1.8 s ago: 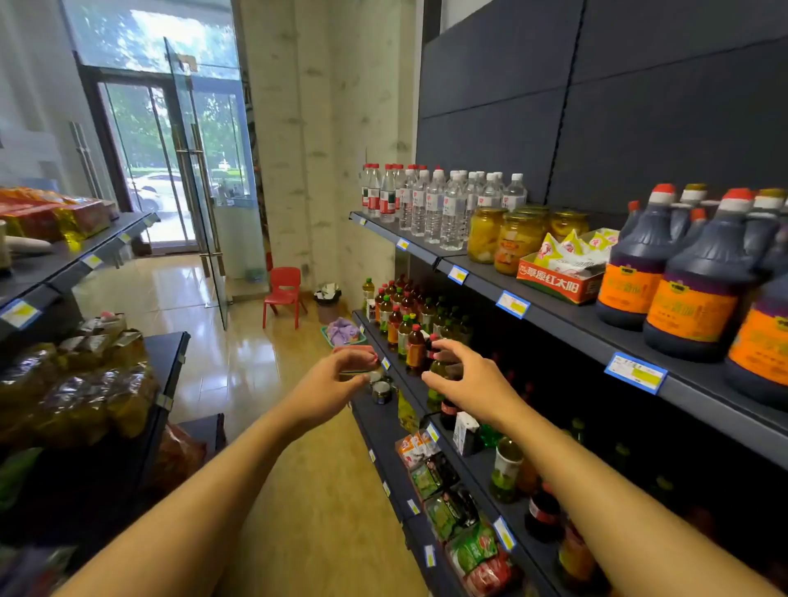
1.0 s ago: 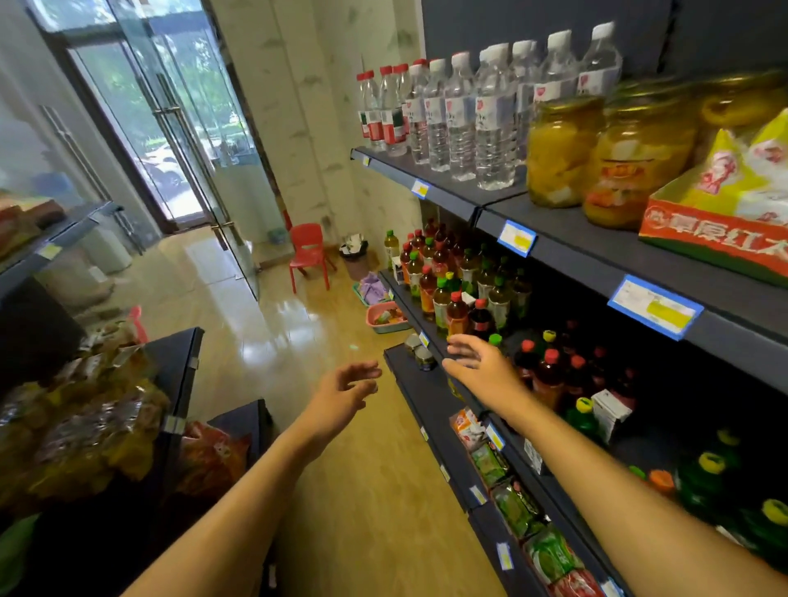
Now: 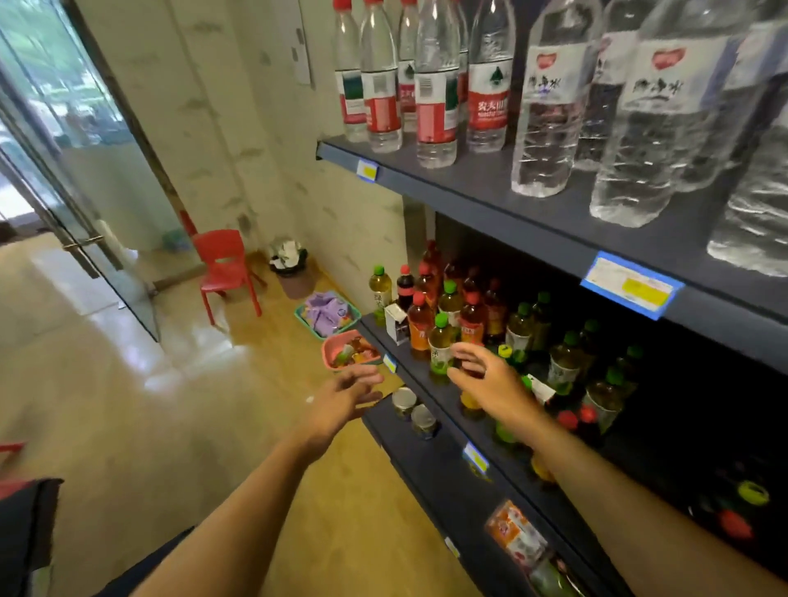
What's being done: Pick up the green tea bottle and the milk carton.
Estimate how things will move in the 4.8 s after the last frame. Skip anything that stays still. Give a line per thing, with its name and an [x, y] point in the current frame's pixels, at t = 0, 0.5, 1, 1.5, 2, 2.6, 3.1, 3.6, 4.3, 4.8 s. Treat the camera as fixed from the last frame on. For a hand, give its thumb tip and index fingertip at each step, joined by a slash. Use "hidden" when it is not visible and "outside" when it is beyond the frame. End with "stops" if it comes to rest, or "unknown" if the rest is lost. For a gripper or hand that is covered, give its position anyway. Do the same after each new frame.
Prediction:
green tea bottle: [380, 292] [380, 292] [380, 292] [381, 292] [368, 281] [377, 260] [429, 311] [568, 500] outside hidden
white and blue milk carton: [396, 322] [396, 322] [396, 322] [394, 319] [385, 302] [394, 265] [499, 380] outside hidden hidden
left hand: [373, 377]/[380, 372] [369, 299]/[376, 292] [360, 285]/[364, 271] [374, 296]/[385, 275] [364, 282]/[374, 259] [374, 246]/[390, 244] [439, 278]/[459, 308] [630, 479]/[636, 526] outside unknown
right hand: [446, 369]/[449, 346] [406, 309]/[409, 297] [380, 307]/[390, 299] [386, 322]/[408, 309] [377, 301]/[394, 289] [389, 259]/[410, 248] [517, 358]/[524, 349] outside unknown

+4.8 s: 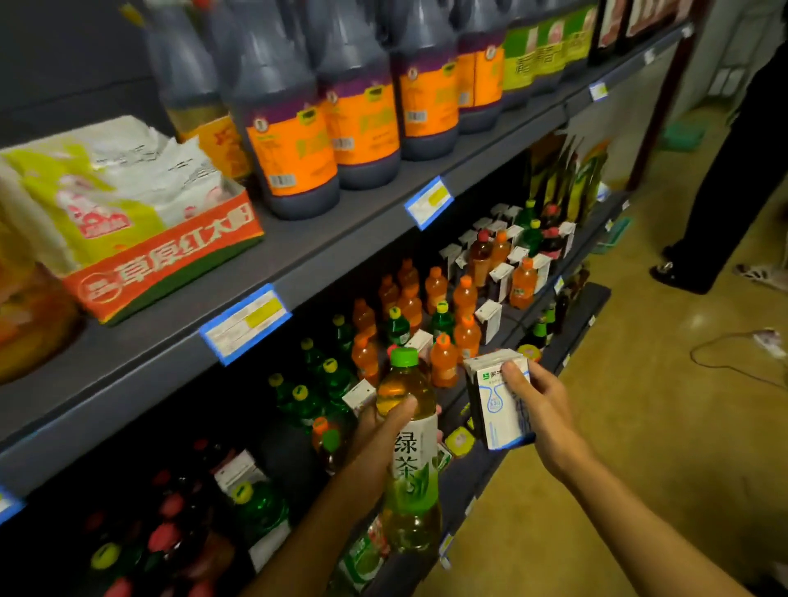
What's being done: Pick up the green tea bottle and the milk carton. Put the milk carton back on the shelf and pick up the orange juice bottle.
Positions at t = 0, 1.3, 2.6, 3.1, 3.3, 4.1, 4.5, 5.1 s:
green tea bottle: [409, 450] [520, 280] [541, 267] [551, 254] [550, 261] [543, 246] [557, 237] [513, 273]
white and blue milk carton: [502, 400] [575, 230] [602, 196] [573, 215] [551, 238] [532, 266] hidden hidden
orange juice bottle: [467, 335] [467, 335] [467, 335] [467, 335] [467, 335] [467, 335] [487, 305] [489, 287]
left hand: [425, 402]/[418, 401] [529, 239]/[516, 262] [537, 234]/[535, 255] [531, 226]/[539, 238] [526, 234]/[536, 243] [521, 216]/[531, 229] [543, 202]/[543, 221] [486, 246]/[490, 255]
right hand: [500, 366]/[490, 361] [569, 219]/[558, 223] [589, 196]/[576, 205] [551, 232]/[544, 221] [535, 257]/[527, 246] [527, 281]/[508, 269] [547, 259]/[510, 234] [529, 247]/[508, 230]

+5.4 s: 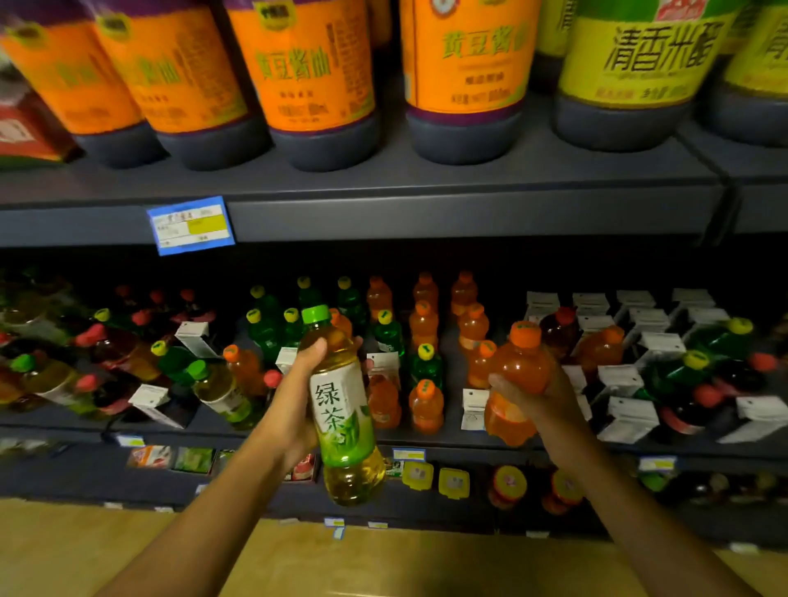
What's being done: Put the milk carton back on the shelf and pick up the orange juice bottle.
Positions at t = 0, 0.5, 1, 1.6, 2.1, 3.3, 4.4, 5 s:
green tea bottle: [340, 406] [366, 398] [423, 370] [423, 365] [374, 348] [324, 379] [225, 423] [157, 430]
orange juice bottle: [518, 384] [488, 399] [553, 383] [550, 382] [477, 334] [485, 364] stops
green Sprite bottle with yellow cap: [426, 367] [426, 367] hidden hidden [411, 336] [388, 347] [382, 361] [344, 356]
left hand: [325, 343]/[359, 347] [370, 328]/[397, 352] [434, 313]/[440, 342] [436, 311]/[440, 339] [372, 271]/[398, 292] [335, 285]/[368, 308] [225, 343]/[255, 343] [150, 359]/[175, 364]
right hand: [486, 377]/[516, 335] [464, 390]/[492, 354] [520, 378]/[535, 348] [518, 371]/[543, 342] [452, 326]/[479, 305] [402, 352]/[416, 317] [348, 368]/[360, 332] [304, 357]/[320, 325]

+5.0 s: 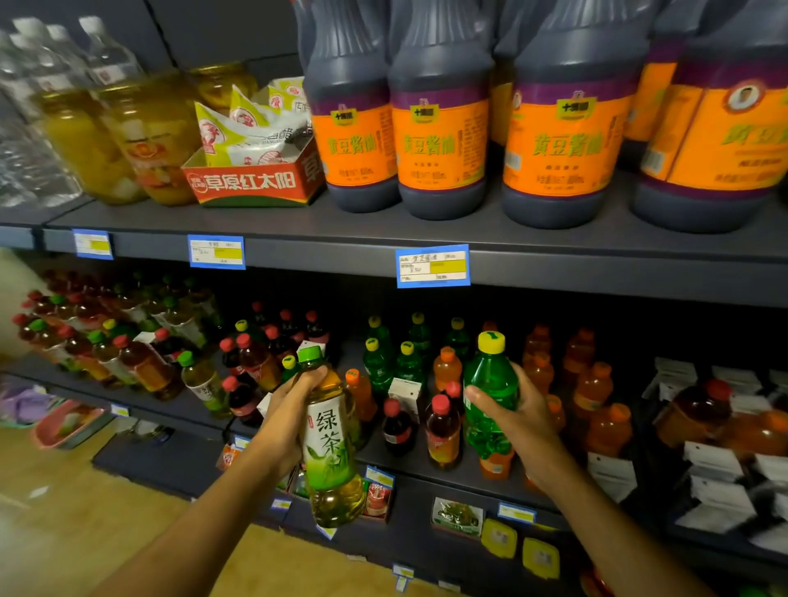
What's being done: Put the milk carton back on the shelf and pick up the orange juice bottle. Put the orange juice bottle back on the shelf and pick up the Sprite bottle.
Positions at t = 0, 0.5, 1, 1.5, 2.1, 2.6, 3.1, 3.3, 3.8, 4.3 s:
green tea bottle: [326, 438] [255, 405] [261, 396] [283, 414] [270, 406] [197, 391] [199, 394] [199, 391] [144, 375] [60, 375]
green Sprite bottle with yellow cap: [490, 396] [422, 384] [411, 388] [411, 388] [385, 394] [356, 425] stops
green tea bottle: [334, 409] [334, 409] [334, 409] [334, 409] [334, 409] [334, 409] [334, 409] [334, 409] [308, 397] [252, 378]
left hand: [333, 372]/[338, 380] [267, 346]/[287, 364] [292, 350]/[307, 362] [321, 371]/[329, 382] [299, 356]/[310, 371] [218, 330]/[253, 345] [239, 331]/[217, 342] [239, 322]/[238, 342] [178, 316]/[187, 319] [69, 316]/[95, 319]
right hand: [463, 392]/[479, 364] [377, 373]/[405, 349] [371, 378]/[388, 357] [372, 374]/[394, 356] [343, 379]/[368, 358] [320, 420]/[341, 409] [320, 418]/[358, 400] [295, 396]/[324, 379] [226, 393]/[258, 349] [170, 369]/[186, 338]

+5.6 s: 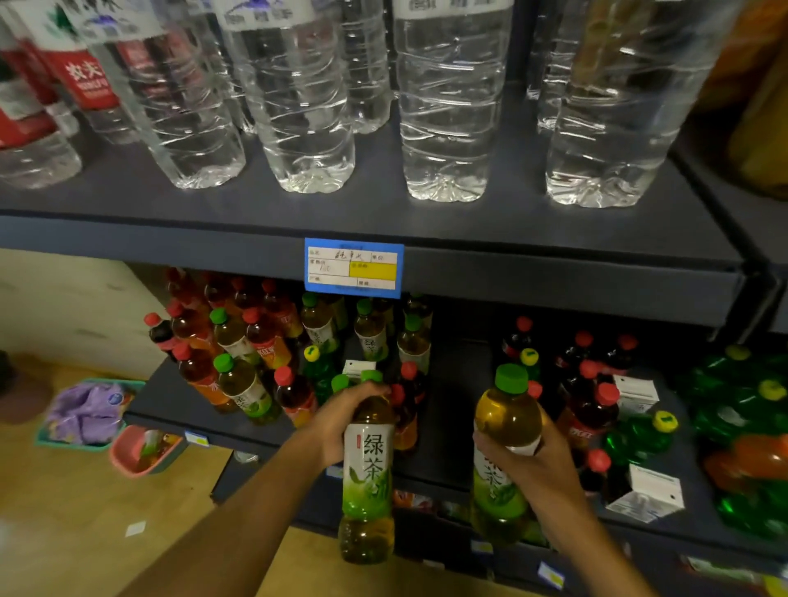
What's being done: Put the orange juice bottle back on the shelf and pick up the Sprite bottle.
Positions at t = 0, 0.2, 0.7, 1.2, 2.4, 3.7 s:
green tea bottle: [367, 470] [385, 459] [373, 453] [291, 495] [257, 484] [168, 424]
green tea bottle: [505, 453] [509, 454] [490, 460] [431, 423] hidden [376, 421]
red-capped iced tea bottle: [403, 420] [403, 420] [403, 420] [403, 420] [336, 433] [237, 432]
left hand: [391, 395]/[393, 403] [402, 387]/[404, 394] [395, 382]/[398, 398] [325, 415]/[342, 415] [304, 405]/[300, 415] [185, 365]/[203, 364]
right hand: [469, 441]/[489, 405] [474, 444]/[493, 410] [452, 442]/[480, 411] [401, 420]/[431, 400] [294, 487]/[344, 392] [209, 415]/[247, 380]

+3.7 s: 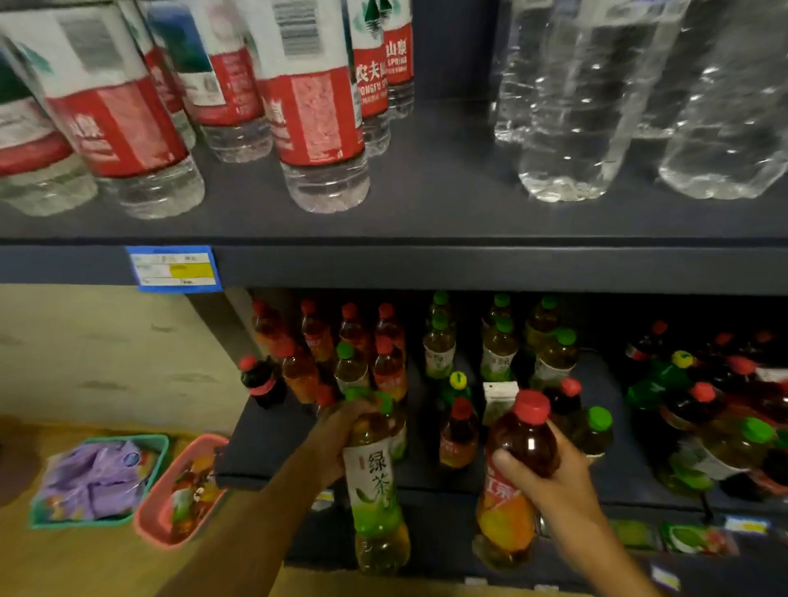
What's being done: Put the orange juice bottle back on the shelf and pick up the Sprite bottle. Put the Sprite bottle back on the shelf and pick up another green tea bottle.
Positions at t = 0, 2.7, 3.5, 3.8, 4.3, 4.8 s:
green tea bottle: [374, 482] [370, 520] [432, 518] [464, 492] [464, 473] [450, 506]
red-capped iced tea bottle: [515, 480] hidden [384, 412] stops
green tea bottle: [393, 425] [434, 458] [646, 535] [649, 552] [639, 553] [568, 482]
red-capped iced tea bottle: [458, 433] [458, 433] [458, 433] [458, 433] [458, 433] [475, 455]
left hand: [381, 410]/[384, 406] [405, 415]/[425, 409] [462, 434]/[458, 426] [467, 409]/[465, 412] [487, 403]/[477, 400] [474, 424]/[477, 421]
right hand: [489, 465]/[500, 418] [399, 472]/[428, 403] [629, 507]/[641, 474] [636, 517]/[642, 484] [614, 513]/[633, 487] [547, 455]/[565, 419]

